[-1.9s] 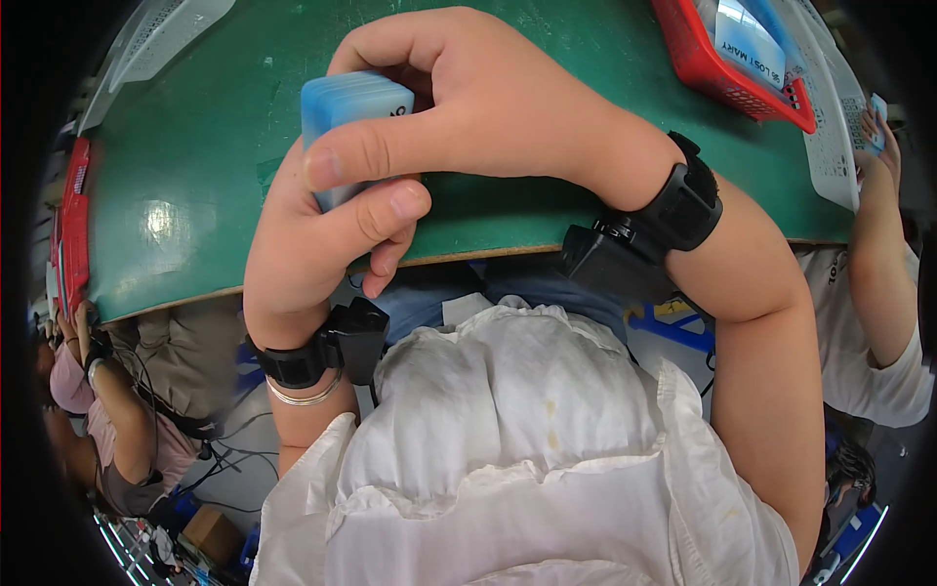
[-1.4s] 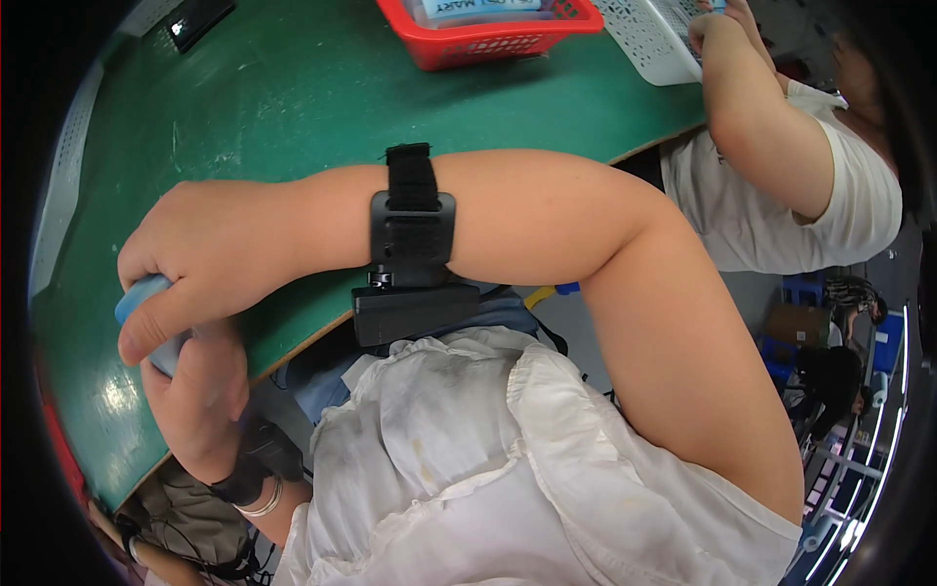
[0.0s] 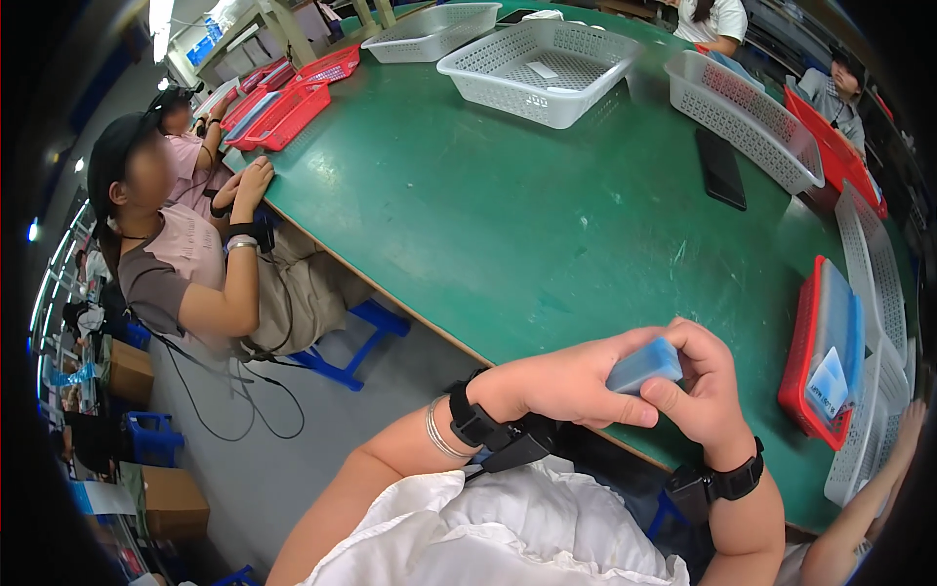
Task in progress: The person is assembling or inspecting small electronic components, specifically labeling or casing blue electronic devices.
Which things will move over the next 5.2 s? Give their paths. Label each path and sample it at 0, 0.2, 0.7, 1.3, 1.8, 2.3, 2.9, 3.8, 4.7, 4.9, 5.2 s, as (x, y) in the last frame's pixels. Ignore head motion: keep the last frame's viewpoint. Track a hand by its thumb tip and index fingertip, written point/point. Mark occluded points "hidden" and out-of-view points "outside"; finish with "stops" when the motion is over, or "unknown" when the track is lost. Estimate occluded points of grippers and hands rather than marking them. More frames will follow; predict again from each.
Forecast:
stack of narrow blue LOST MARY panels: (646, 368) (653, 375) (669, 339) (646, 333) (654, 329) (655, 332) (654, 332) (645, 346) (640, 301) (622, 294) (635, 306)
left hand: (651, 416)/(673, 358) (650, 432)/(673, 367) (647, 375)/(644, 295) (636, 363)/(632, 297) (617, 354)/(619, 293) (608, 341)/(618, 296) (615, 343)/(618, 302) (605, 312)/(613, 316) (649, 343)/(651, 305) (623, 321)/(627, 284) (645, 330)/(631, 282)
right hand: (642, 385)/(649, 354) (629, 401)/(649, 360) (693, 327)/(687, 317) (676, 307)/(658, 317) (689, 298)/(658, 318) (687, 299)/(660, 317) (681, 307)/(665, 320) (666, 322)/(656, 327) (648, 362)/(635, 310) (636, 355)/(632, 312) (650, 347)/(652, 323)

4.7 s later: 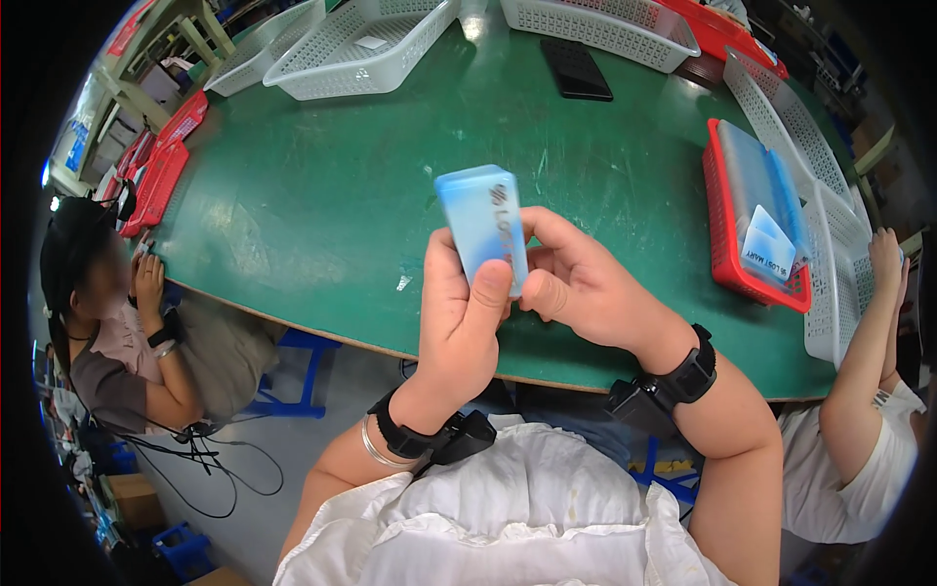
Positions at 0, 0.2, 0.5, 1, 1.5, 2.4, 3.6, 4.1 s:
stack of narrow blue LOST MARY panels: (485, 229) (465, 228) (488, 235) (503, 267) (502, 254) stops
left hand: (507, 270)/(506, 228) (471, 256)/(473, 217) (504, 257)/(479, 212) (476, 287)/(467, 225) (484, 289)/(457, 219) (475, 267)/(450, 213) (481, 284)/(470, 218) (481, 282)/(463, 227)
right hand: (509, 291)/(489, 239) (503, 286)/(488, 243) (521, 273)/(516, 246) (543, 277)/(542, 253) (537, 251)/(524, 226) (534, 250)/(509, 229) (533, 264)/(523, 228) (533, 272)/(514, 223)

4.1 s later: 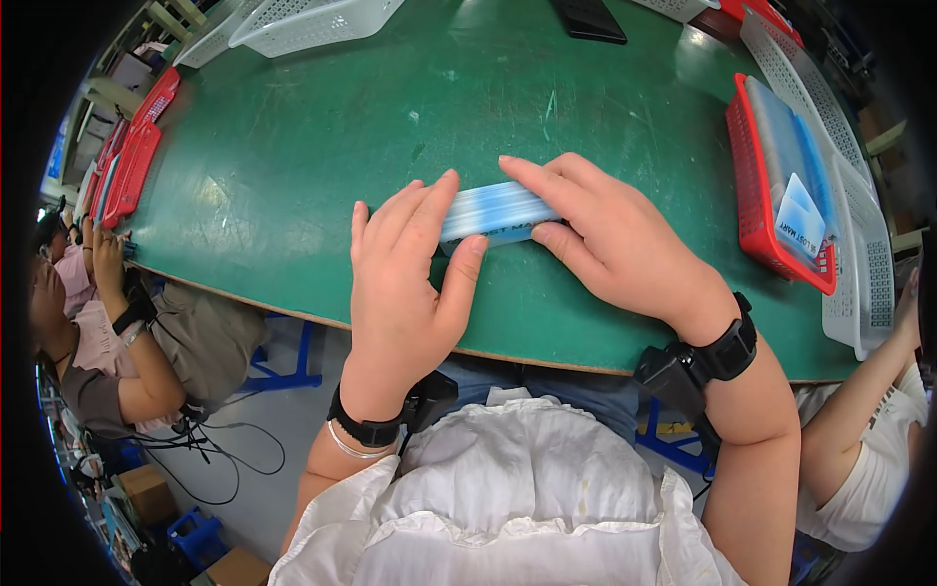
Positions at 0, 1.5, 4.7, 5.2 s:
left hand: (476, 246)/(452, 179) (450, 239)/(436, 170) outside (493, 228)/(452, 156)
right hand: (539, 233)/(516, 174) (528, 216)/(499, 183) (543, 195)/(510, 172) (554, 211)/(523, 174)

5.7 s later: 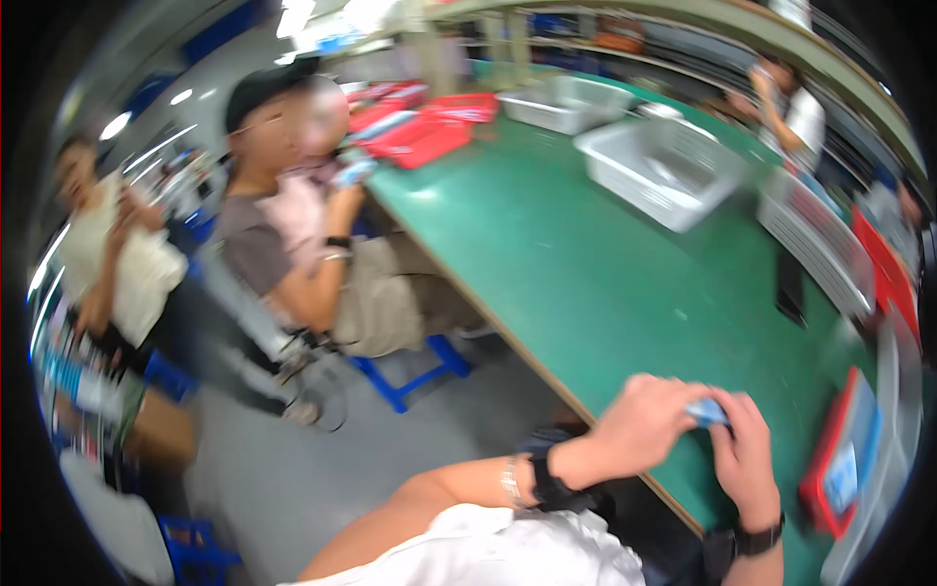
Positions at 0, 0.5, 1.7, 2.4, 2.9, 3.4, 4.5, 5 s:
stack of narrow blue LOST MARY panels: (706, 413) (691, 411) (784, 523) (774, 532) (775, 530) (778, 524) (868, 514) (847, 504)
left hand: (689, 420)/(706, 388) (683, 417)/(696, 373) (717, 441)/(735, 395) (834, 459)/(851, 444) (830, 460)/(845, 456) (824, 465)/(838, 466) (820, 488)/(828, 479) (823, 492)/(831, 479)
right hand: (718, 425)/(716, 392) (709, 437)/(722, 417) (783, 534)/(798, 523) (779, 540)/(791, 528) (779, 537)/(792, 524) (782, 532)/(794, 522) unknown

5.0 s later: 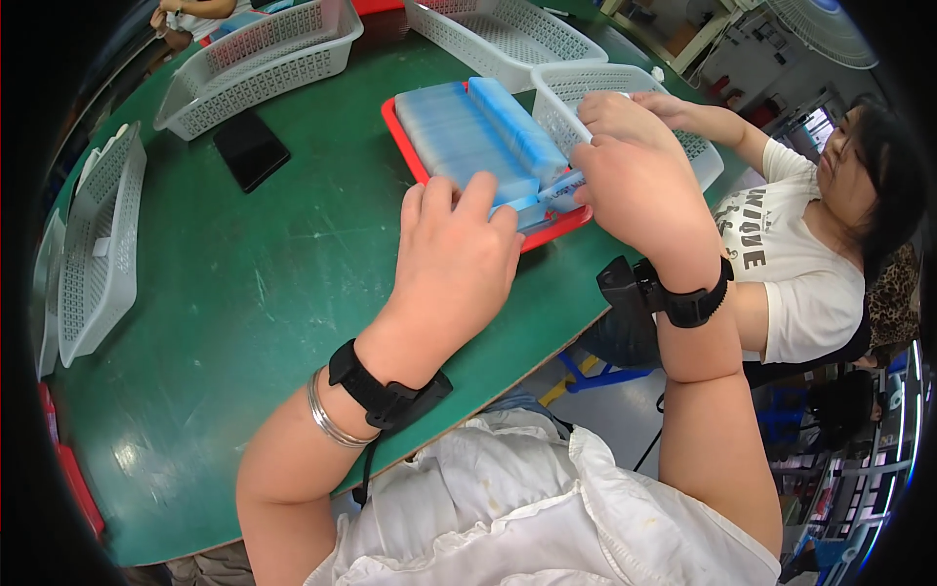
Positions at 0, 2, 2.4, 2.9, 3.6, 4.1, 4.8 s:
stack of narrow blue LOST MARY panels: (562, 188) (538, 181) (542, 185) (544, 205) stops
left hand: (508, 242)/(500, 222) (496, 289)/(492, 209) (496, 292)/(496, 205) (502, 320)/(495, 229) (274, 304)/(279, 294) (289, 318)/(286, 302) (288, 334)/(285, 322)
right hand: (588, 197)/(596, 179) (555, 195)/(537, 160) (563, 199)/(541, 154) (540, 237)/(540, 159) (280, 276)/(279, 296) (293, 256)/(288, 307) (310, 221)/(284, 307)

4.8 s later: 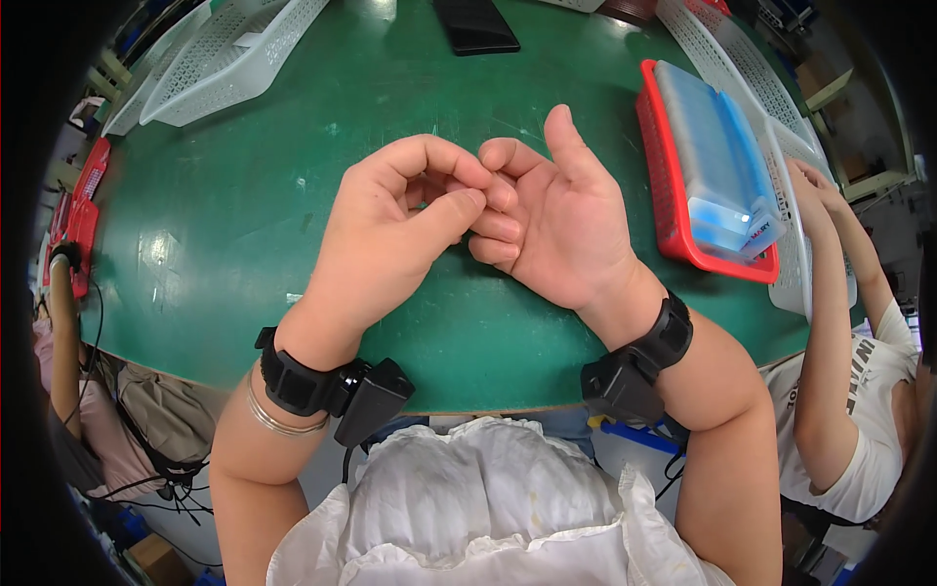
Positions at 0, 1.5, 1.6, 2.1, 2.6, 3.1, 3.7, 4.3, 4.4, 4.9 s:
left hand: (483, 193)/(485, 180) (485, 229)/(492, 196) (491, 230)/(504, 204) (483, 243)/(507, 218) (474, 245)/(496, 211) (469, 245)/(481, 214) (463, 242)/(478, 222) (476, 230)/(496, 216) (471, 235)/(486, 222) (470, 242)/(489, 227)
right hand: (567, 103)/(495, 163) (573, 109)/(499, 166) (572, 109)/(500, 167) (568, 107)/(496, 166) (556, 103)/(475, 154) (555, 102)/(472, 153) (559, 105)/(476, 162) (563, 105)/(485, 163) (554, 110)/(482, 168) (543, 111)/(467, 174)

